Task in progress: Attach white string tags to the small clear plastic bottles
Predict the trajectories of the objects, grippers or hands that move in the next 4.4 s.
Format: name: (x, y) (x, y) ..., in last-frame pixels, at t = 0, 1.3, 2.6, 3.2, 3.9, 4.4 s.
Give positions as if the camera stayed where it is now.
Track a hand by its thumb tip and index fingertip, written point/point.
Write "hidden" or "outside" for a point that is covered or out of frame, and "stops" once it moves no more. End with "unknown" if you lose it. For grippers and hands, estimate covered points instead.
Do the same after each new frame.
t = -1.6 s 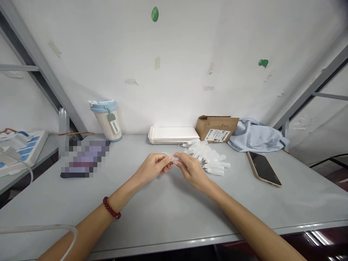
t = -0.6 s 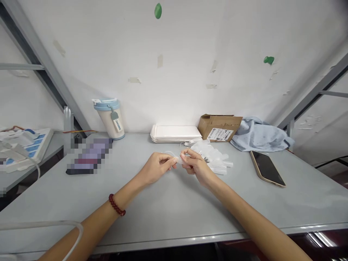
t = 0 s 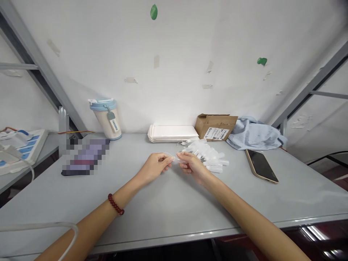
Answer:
small clear plastic bottle with white loop: (177, 159) (179, 154) stops
left hand: (175, 158)/(172, 166) (172, 155)/(169, 162) stops
right hand: (177, 153)/(183, 160) (181, 148)/(186, 154) stops

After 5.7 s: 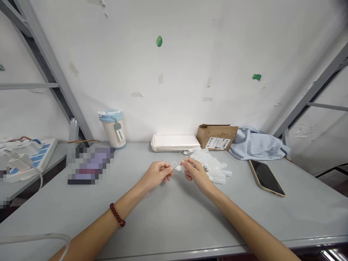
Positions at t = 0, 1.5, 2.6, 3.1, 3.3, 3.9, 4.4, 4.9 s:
small clear plastic bottle with white loop: (179, 167) (176, 168) (165, 163) (167, 166) (167, 166) (164, 162) (168, 161) (163, 156)
left hand: (176, 167)/(173, 175) (174, 167)/(171, 175) (161, 159)/(156, 166) (161, 167)/(157, 171) (161, 166)/(157, 170) (159, 160)/(156, 157) (163, 168)/(166, 162) (168, 162)/(170, 161)
right hand: (181, 160)/(183, 167) (180, 163)/(179, 167) (185, 161)/(182, 161) (192, 163)/(186, 162) (192, 163)/(185, 160) (194, 164)/(185, 161) (193, 165)/(183, 162) (184, 164)/(177, 159)

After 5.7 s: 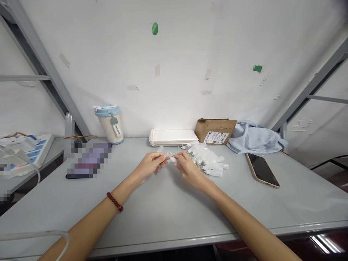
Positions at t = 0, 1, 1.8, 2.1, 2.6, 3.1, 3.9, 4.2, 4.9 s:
small clear plastic bottle with white loop: (173, 159) (173, 164) (173, 166) (173, 164) (174, 167) (163, 153) stops
left hand: (168, 155)/(170, 161) (170, 162)/(169, 170) (169, 163)/(170, 170) (169, 162)/(168, 168) (171, 168)/(168, 175) (158, 155)/(156, 161) (152, 156)/(152, 156) (154, 153)/(155, 155) (157, 160)/(161, 162)
right hand: (177, 164)/(171, 158) (183, 169)/(171, 164) (175, 168)/(171, 164) (175, 167)/(171, 163) (178, 169)/(171, 167) (179, 162)/(175, 152) (177, 165)/(173, 157) stops

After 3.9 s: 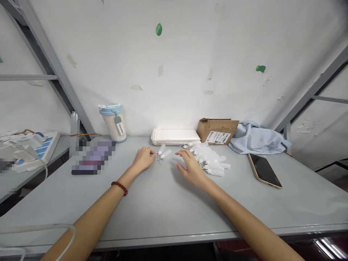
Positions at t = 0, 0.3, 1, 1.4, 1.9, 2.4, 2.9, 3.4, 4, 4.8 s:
small clear plastic bottle with white loop: hidden hidden hidden hidden (192, 150) (191, 158) (181, 155) (178, 157) (177, 159) (177, 160)
left hand: (154, 154)/(154, 155) (156, 152)/(157, 153) (159, 158)/(163, 160) (158, 155)/(160, 155) (158, 154)/(160, 152) (159, 153)/(161, 152) (166, 158)/(170, 153) (169, 157)/(173, 159) (172, 160)/(172, 161) (173, 158)/(172, 161)
right hand: (178, 163)/(175, 155) (178, 163)/(175, 156) (179, 161)/(176, 156) (195, 149)/(191, 146) (203, 155)/(192, 154) (200, 160)/(193, 163) (186, 158)/(179, 154) (181, 160)/(175, 156) (182, 159)/(177, 162) (181, 160)/(177, 166)

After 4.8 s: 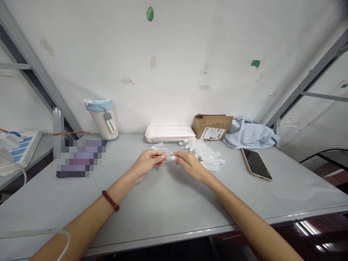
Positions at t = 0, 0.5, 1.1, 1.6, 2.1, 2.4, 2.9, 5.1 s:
left hand: (168, 156)/(167, 158) (168, 157)/(168, 159) (169, 159)/(169, 163) (169, 160)/(169, 164) (165, 157)/(164, 160) (166, 159)/(164, 164) (166, 159)/(163, 163) (167, 166)/(180, 162)
right hand: (177, 157)/(173, 163) (177, 158)/(174, 164) (175, 161)/(171, 167) (173, 161)/(169, 167) (174, 158)/(170, 157) (175, 159)/(170, 159) (175, 158)/(171, 159) (208, 144)/(197, 137)

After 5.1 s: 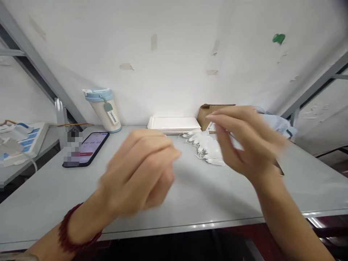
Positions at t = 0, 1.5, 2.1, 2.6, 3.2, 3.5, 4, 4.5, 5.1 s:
small clear plastic bottle with white loop: hidden (190, 129) (178, 155) (178, 155) (181, 152) (181, 152) (175, 153) (175, 154) (175, 157)
left hand: (169, 160)/(183, 156) (168, 155)/(173, 157) (167, 149)/(169, 143) (168, 153)/(172, 149) (173, 155)/(172, 162) (172, 153)/(173, 158) (173, 153)/(173, 160) (173, 154)/(173, 162) (175, 159)/(173, 166)
right hand: (216, 136)/(204, 128) (192, 128)/(188, 129) (173, 149)/(175, 153) (175, 150)/(175, 156) (177, 147)/(177, 151) (177, 148)/(176, 151) (176, 152)/(173, 153) (176, 152)/(172, 153) (177, 156)/(172, 154)

